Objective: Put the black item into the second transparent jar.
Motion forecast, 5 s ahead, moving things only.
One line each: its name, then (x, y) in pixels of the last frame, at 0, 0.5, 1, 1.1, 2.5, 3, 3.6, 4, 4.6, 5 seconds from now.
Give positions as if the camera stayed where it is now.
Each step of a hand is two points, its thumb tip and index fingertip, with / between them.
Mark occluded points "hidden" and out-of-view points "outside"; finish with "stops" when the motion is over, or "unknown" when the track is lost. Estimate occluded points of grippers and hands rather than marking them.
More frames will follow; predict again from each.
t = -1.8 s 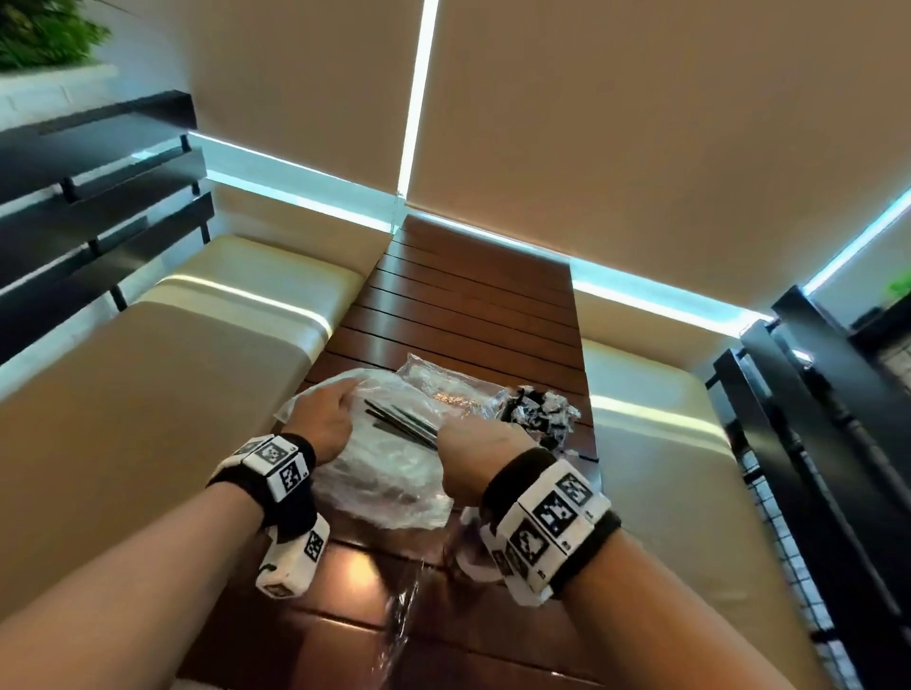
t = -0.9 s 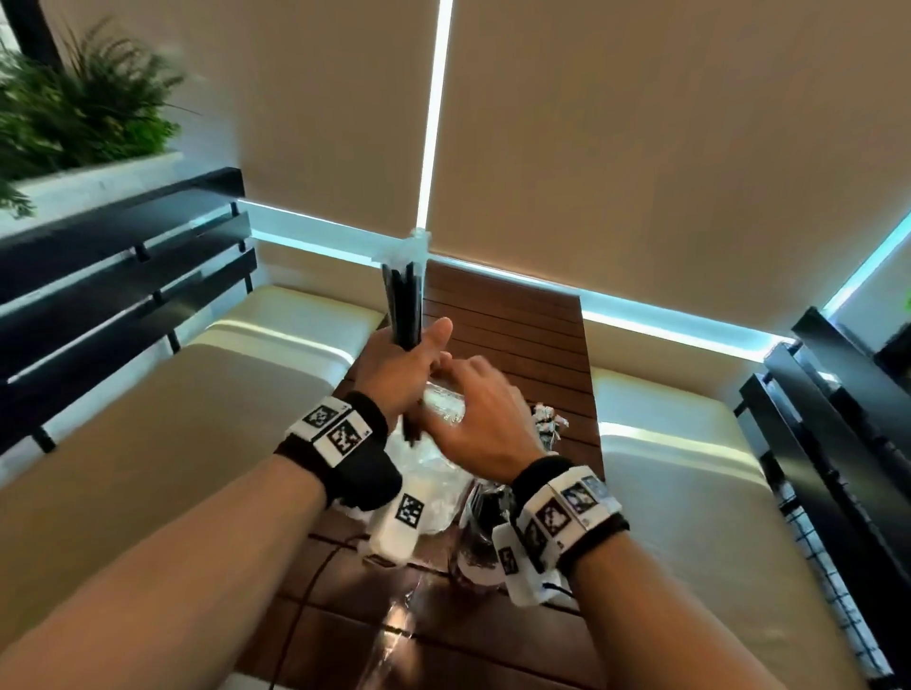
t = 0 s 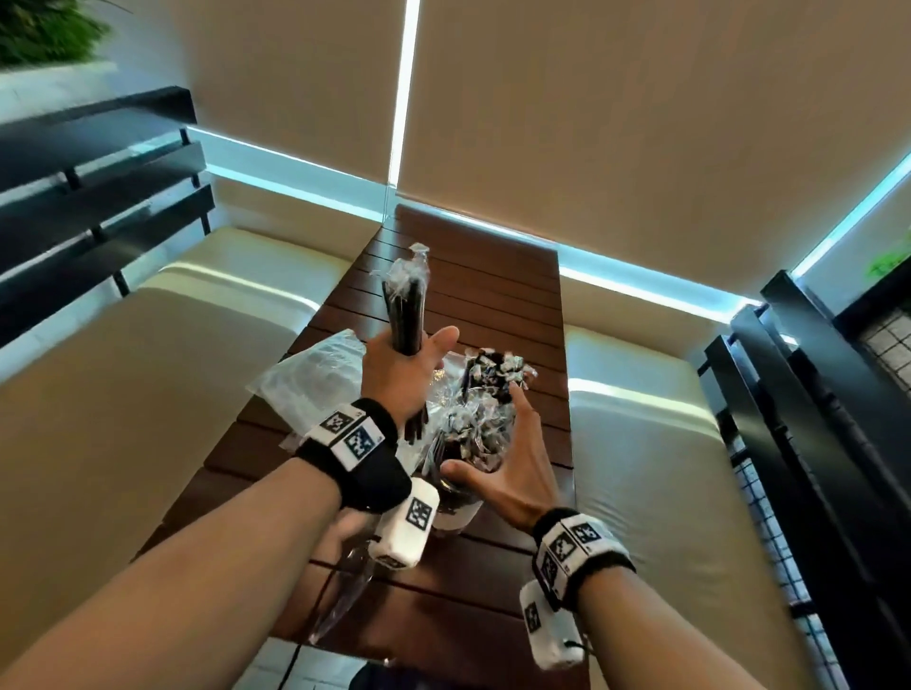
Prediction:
plain transparent jar of straws: (463, 472) (474, 455) (474, 456) (474, 455) (458, 478) (456, 483) (451, 476) (448, 490) (457, 499) (494, 499)
left hand: (454, 327)/(433, 353) (466, 328)/(454, 356) (455, 315)/(439, 352) (454, 316)/(438, 356) (507, 396)/(484, 316) (507, 460)/(487, 387) (467, 506)/(451, 389) (475, 518)/(466, 448) (474, 515)/(466, 468) (506, 519)/(503, 461)
right hand: (441, 466)/(509, 380) (436, 456)/(500, 409) (452, 447)/(498, 418) (454, 445)/(498, 418) (434, 466)/(491, 418) (450, 474)/(495, 422) (465, 385)/(473, 364) (437, 408)/(452, 400) (439, 414)/(444, 436) (484, 428)/(481, 438)

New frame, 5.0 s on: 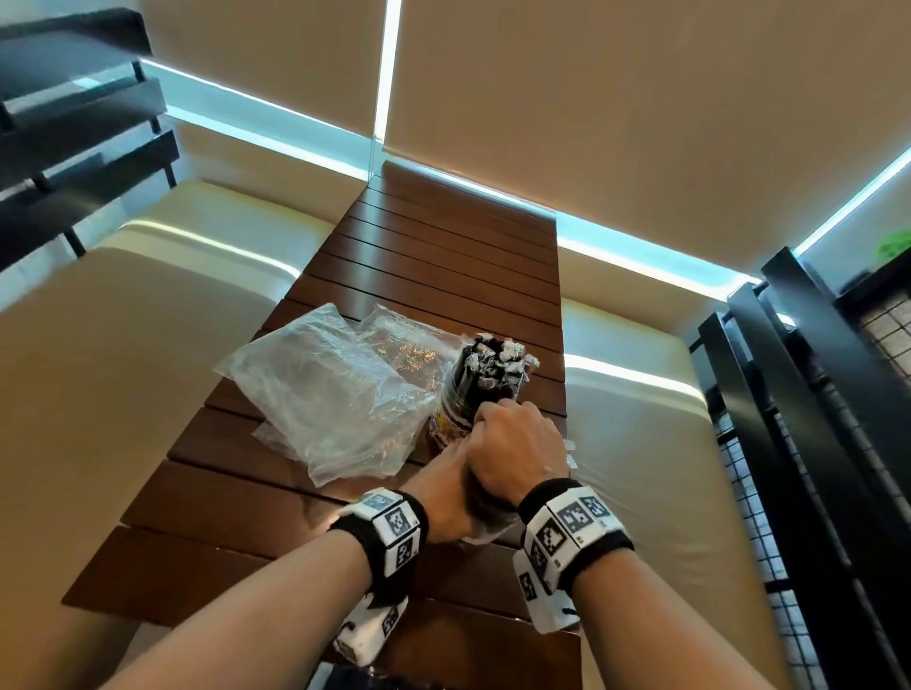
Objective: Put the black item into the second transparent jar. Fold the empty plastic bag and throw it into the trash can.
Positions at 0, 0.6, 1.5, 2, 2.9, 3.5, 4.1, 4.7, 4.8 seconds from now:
plain transparent jar of straws: (491, 505) (508, 481) stops
frosted plastic bag: (325, 394) (293, 393) (295, 382) (295, 341) (335, 433) (306, 417) (295, 436) (293, 450) (290, 449)
thin clear straw wrapper: (331, 600) (331, 600) hidden hidden hidden (390, 530) hidden hidden hidden
left hand: (503, 526)/(500, 458) (324, 480)/(350, 464) (275, 361)/(261, 354) (266, 297)/(253, 285) (325, 474)/(316, 440) (303, 477)/(316, 411) (280, 491)/(281, 484) (286, 499)/(275, 504) (277, 503)/(291, 487)
right hand: (481, 426)/(477, 436) (385, 398)/(381, 381) (347, 493)/(364, 455) (369, 531)/(373, 511) outside/(344, 638) (353, 436)/(358, 443) (295, 502)/(318, 502) (334, 501)/(329, 494) (334, 502)/(329, 488)

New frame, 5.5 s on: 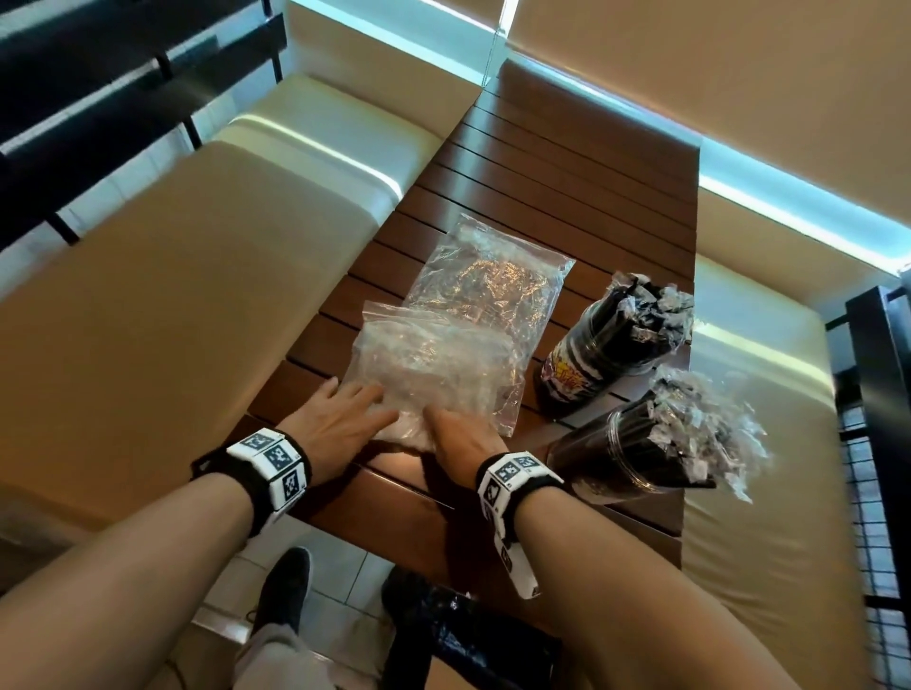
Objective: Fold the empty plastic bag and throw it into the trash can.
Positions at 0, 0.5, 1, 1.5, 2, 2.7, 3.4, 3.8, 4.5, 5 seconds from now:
frosted plastic bag: (430, 373) (409, 393) (405, 378) (387, 372) (394, 369) (424, 295) (444, 389) (419, 458) (415, 427) (431, 386)
clear crinkled zip bag: (488, 292) (488, 292) (488, 292) (488, 292) (488, 292) (488, 292) (460, 331) (414, 378) (428, 334) (438, 271)
left hand: (351, 456)/(384, 421) (382, 455)/(378, 428) (368, 450)/(374, 409) (351, 379)/(361, 356) (371, 361)/(383, 349) (378, 250)/(423, 290) (361, 418)/(360, 421) (378, 312)/(345, 264) (426, 231)/(426, 229) (369, 317)/(390, 304)
right hand: (436, 434)/(426, 421) (428, 434)/(426, 426) (429, 415)/(421, 399) (422, 410)/(408, 388) (398, 399)/(411, 348) (382, 286)/(422, 275) (428, 399)/(446, 362) (430, 475)/(427, 451) (403, 448)/(420, 413) (428, 416)/(443, 373)

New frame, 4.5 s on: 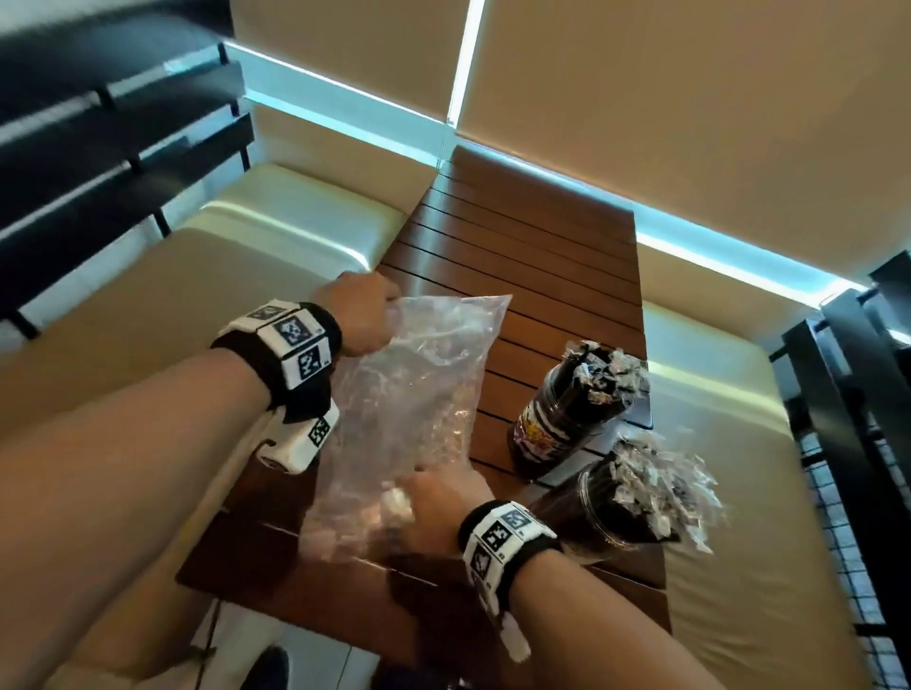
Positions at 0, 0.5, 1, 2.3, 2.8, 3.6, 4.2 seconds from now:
frosted plastic bag: (394, 505) (407, 465) (431, 506) (416, 499) (399, 475) (381, 443) (418, 472)
clear crinkled zip bag: (401, 413) (407, 351) (370, 420) (358, 415) (333, 406) (335, 407) (356, 442)
left hand: (393, 318)/(393, 315) (344, 402)/(363, 386) (338, 490)/(345, 492) (306, 464)/(314, 444) (276, 451)/(288, 453) (310, 439)/(326, 438) (329, 479)/(337, 445)
right hand: (383, 530)/(399, 490) (406, 495)/(418, 450) (430, 524)/(427, 491) (390, 486)/(405, 473) (382, 475)/(377, 443) (378, 454)/(381, 423) (392, 450)/(396, 443)

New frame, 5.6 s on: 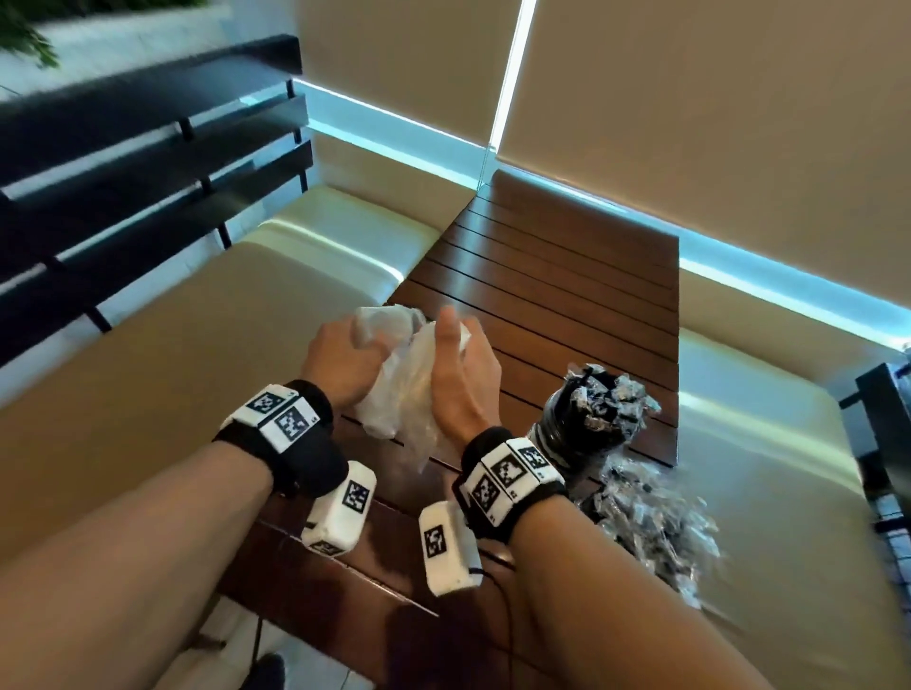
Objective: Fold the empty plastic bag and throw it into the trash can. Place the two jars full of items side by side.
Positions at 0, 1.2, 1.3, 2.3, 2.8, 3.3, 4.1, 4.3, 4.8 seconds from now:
plain transparent jar of straws: (638, 529) (638, 529) (638, 529) (638, 529) (638, 529) (638, 529) (633, 577) (636, 542) (634, 476)
labelled jar of straws: (584, 423) (584, 423) (584, 423) (584, 423) (584, 423) (584, 423) (585, 443) (588, 425) (561, 411)
frosted plastic bag: (420, 384) (492, 440) (524, 511) outside hidden hidden hidden hidden hidden
clear crinkled zip bag: (384, 349) (516, 410) (541, 483) hidden hidden hidden hidden hidden hidden
left hand: (396, 342)/(385, 338) (430, 481)/(444, 483) (414, 561)/(416, 561) outside unknown
right hand: (445, 303)/(434, 340) (462, 451)/(510, 406) (501, 524)/(540, 480) outside unknown

